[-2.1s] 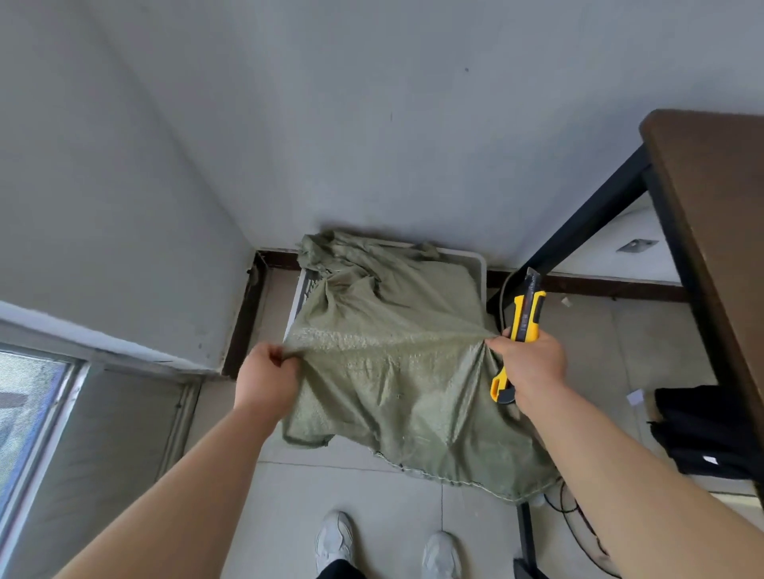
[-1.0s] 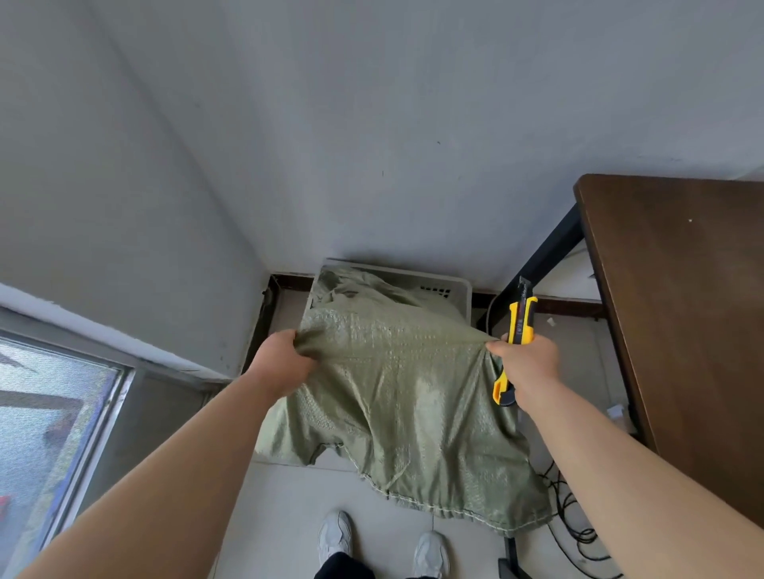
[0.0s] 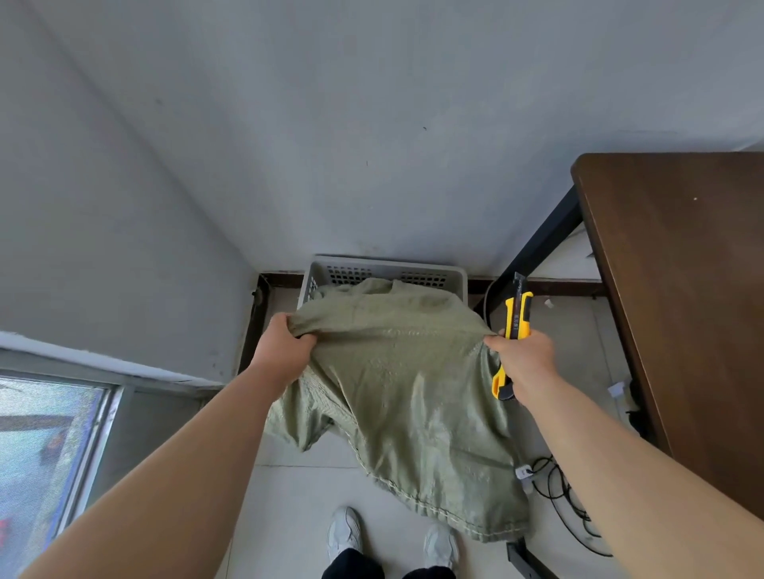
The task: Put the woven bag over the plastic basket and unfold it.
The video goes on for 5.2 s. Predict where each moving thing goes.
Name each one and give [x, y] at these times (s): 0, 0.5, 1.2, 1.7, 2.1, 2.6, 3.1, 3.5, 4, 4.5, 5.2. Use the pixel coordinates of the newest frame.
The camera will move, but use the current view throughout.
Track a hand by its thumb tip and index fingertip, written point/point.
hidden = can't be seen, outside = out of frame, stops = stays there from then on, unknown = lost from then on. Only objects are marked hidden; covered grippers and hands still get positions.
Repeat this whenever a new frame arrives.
green woven bag: [403, 394] [397, 376] [380, 375] [368, 379] [365, 379] [396, 344] [402, 320] [395, 307] [390, 300] [374, 298] [374, 295]
yellow and black utility knife: [514, 334] [500, 331] [443, 398] [477, 371] [508, 326] [523, 272] [520, 251] [512, 259] [507, 262] [461, 301] [468, 289]
left hand: [312, 330]/[304, 321] [298, 323]/[301, 333] [300, 331]/[306, 329] [278, 324]/[287, 329] [280, 359]/[288, 343] [311, 287]/[305, 296] [289, 279]/[304, 284] [299, 261]/[307, 253] [277, 265]/[294, 256] [299, 261]/[295, 262] [287, 277]/[297, 271]
right hand: [485, 338]/[497, 338] [472, 337]/[485, 335] [408, 419]/[432, 405] [458, 382]/[461, 376] [480, 339]/[487, 331] [502, 285]/[507, 280] [502, 261]/[503, 259] [496, 268]/[496, 268] [491, 274]/[491, 269] [441, 322]/[431, 297] [447, 306]/[478, 299]

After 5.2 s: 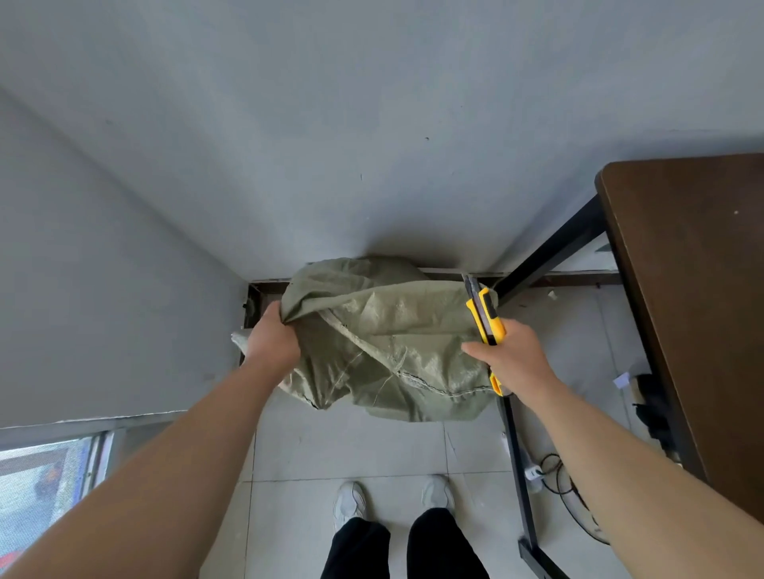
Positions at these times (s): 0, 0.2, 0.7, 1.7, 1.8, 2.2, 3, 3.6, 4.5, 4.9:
green woven bag: [382, 340] [385, 340] [396, 344] [405, 366] [404, 363] [407, 357] [405, 361] [392, 348] [375, 353] [379, 329]
yellow and black utility knife: [488, 332] [494, 325] [531, 307] [551, 313] [549, 314] [568, 284] [596, 269] [611, 238] [625, 225] [646, 178]
left hand: [282, 324]/[293, 313] [339, 343]/[301, 310] [276, 339]/[281, 334] [284, 362]/[287, 346] [276, 353]/[280, 344] [250, 334]/[271, 324] [309, 335]/[301, 325] [280, 289]/[260, 297] [271, 296]/[251, 293] [263, 233]/[241, 252]
right hand: [464, 349]/[500, 345] [467, 352]/[476, 333] [521, 335]/[510, 318] [532, 382]/[550, 332] [543, 353]/[557, 326] [562, 314]/[588, 319] [553, 294]/[630, 287] [559, 253]/[646, 258] [564, 231]/[619, 264] [576, 179]/[674, 205]

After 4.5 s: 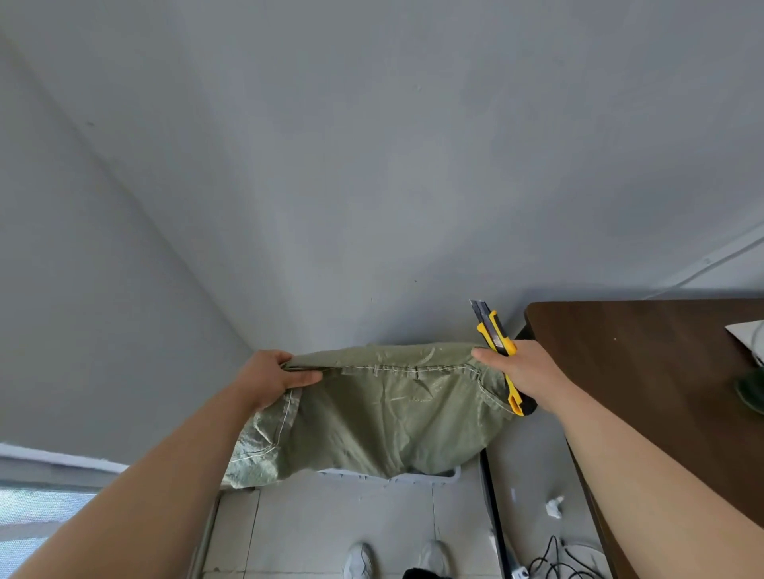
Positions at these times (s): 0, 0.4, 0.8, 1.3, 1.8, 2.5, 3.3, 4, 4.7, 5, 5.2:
green woven bag: [376, 412] [379, 398] [376, 396] [373, 390] [376, 383] [376, 368] [369, 369] [374, 353] [373, 344] [370, 332] [367, 336]
yellow and black utility knife: [500, 350] [504, 329] [501, 327] [503, 315] [514, 298] [508, 267] [514, 256] [531, 220] [534, 200] [546, 165] [532, 178]
left hand: [322, 377]/[309, 375] [323, 344]/[309, 352] [319, 336]/[303, 347] [317, 324]/[301, 334] [313, 307]/[301, 318] [309, 272]/[296, 285] [301, 248]/[274, 276] [295, 205]/[273, 241] [281, 169]/[262, 213] [262, 149]/[241, 192] [268, 144]/[243, 187]
right hand: [473, 351]/[500, 369] [476, 327]/[516, 343] [475, 319]/[514, 337] [472, 313]/[513, 331] [480, 294]/[520, 315] [475, 261]/[505, 282] [476, 244]/[519, 267] [491, 211]/[537, 241] [494, 186]/[538, 215] [499, 159]/[548, 192] [489, 163]/[539, 198]

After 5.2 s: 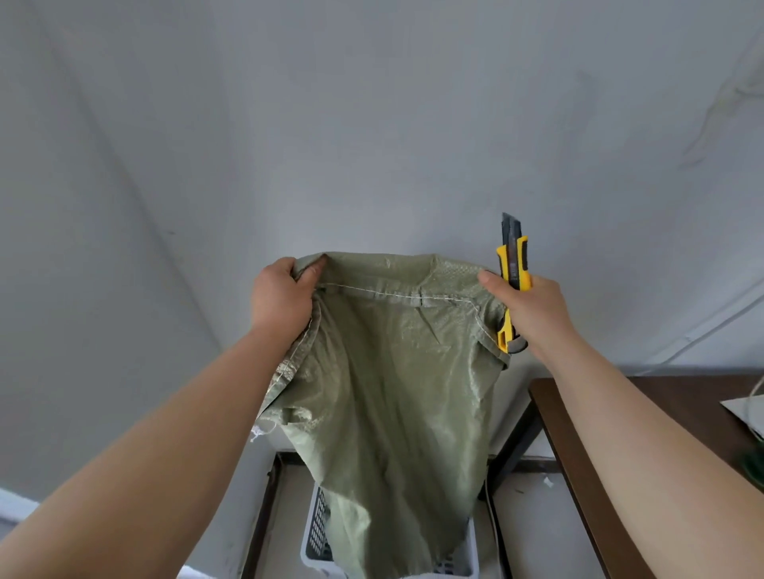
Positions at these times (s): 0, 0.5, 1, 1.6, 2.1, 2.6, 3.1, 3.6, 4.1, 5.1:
green woven bag: [392, 404] [390, 406] [389, 392] [391, 384] [392, 368] [398, 322] [395, 301] [397, 307] [389, 280] [382, 164]
yellow and black utility knife: [514, 279] [518, 275] [529, 237] [537, 231] [539, 209] [585, 138] [609, 96] [595, 112] [600, 62] outside
left hand: [318, 254]/[299, 285] [309, 246]/[295, 277] [285, 226]/[283, 251] [297, 213]/[295, 239] [302, 190]/[299, 223] [291, 123]/[295, 152] [284, 64]/[291, 103] [289, 87]/[295, 129] [287, 25]/[296, 69] outside
right hand: [482, 269]/[522, 294] [485, 263]/[522, 288] [494, 228]/[516, 250] [500, 220]/[533, 246] [509, 195]/[544, 224] [542, 126]/[572, 162] [560, 83]/[586, 125] [550, 102]/[581, 140] [551, 47]/[587, 93] outside

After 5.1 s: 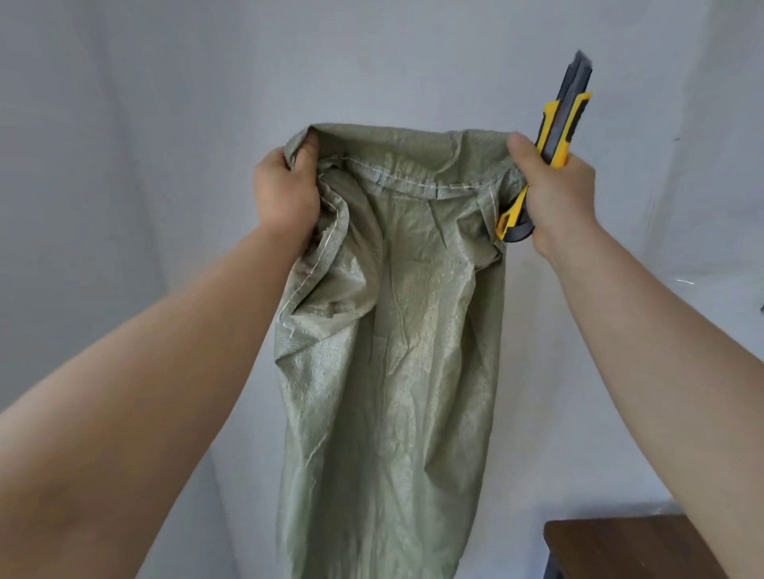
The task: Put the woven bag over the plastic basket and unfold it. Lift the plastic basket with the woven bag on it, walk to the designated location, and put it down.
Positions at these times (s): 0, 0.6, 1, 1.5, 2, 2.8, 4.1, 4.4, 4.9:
green woven bag: [392, 346] [399, 390] [407, 414] outside hidden hidden hidden hidden hidden
yellow and black utility knife: [554, 141] [555, 173] [613, 153] [591, 191] [310, 368] hidden hidden hidden hidden
left hand: [311, 129]/[313, 167] [272, 170]/[280, 211] [234, 108]/[245, 171] [67, 138]/[114, 234] unknown
right hand: [512, 134]/[534, 163] [511, 161]/[530, 195] [563, 131]/[577, 175] [534, 171]/[540, 220] [159, 389]/[222, 407] unknown

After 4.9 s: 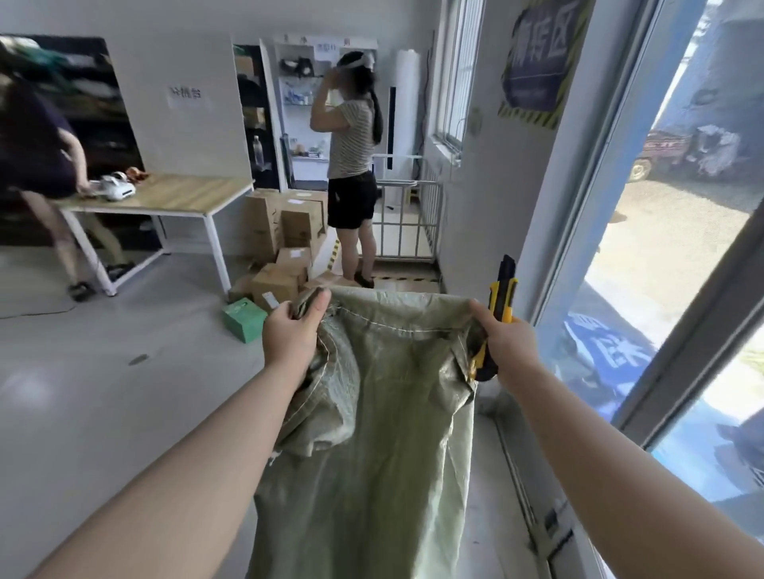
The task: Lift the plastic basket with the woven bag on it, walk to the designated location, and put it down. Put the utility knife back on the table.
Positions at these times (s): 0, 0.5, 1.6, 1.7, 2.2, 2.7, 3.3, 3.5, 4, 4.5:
green woven bag: [370, 432] [345, 299] [338, 216] [335, 214] [332, 230] [344, 272] [354, 345] [357, 361] stops
yellow and black utility knife: [498, 314] [430, 240] [389, 185] [388, 186] [385, 222] [393, 263] [398, 329] [400, 342] [402, 297] [423, 269]
left hand: [324, 289]/[318, 309] [315, 226]/[311, 245] [320, 177]/[316, 189] [320, 177]/[316, 188] [321, 205]/[316, 216] [339, 244]/[331, 260] [350, 315]/[342, 322] [351, 327]/[343, 331] [371, 282]/[369, 286] [406, 249]/[405, 252]
right hand: [469, 302]/[480, 327] [411, 233]/[418, 252] [378, 181]/[384, 191] [378, 181]/[383, 192] [375, 215]/[381, 227] [384, 258]/[389, 268] [396, 327]/[392, 334] [396, 344]/[395, 348] [400, 296]/[394, 300] [425, 265]/[416, 269]

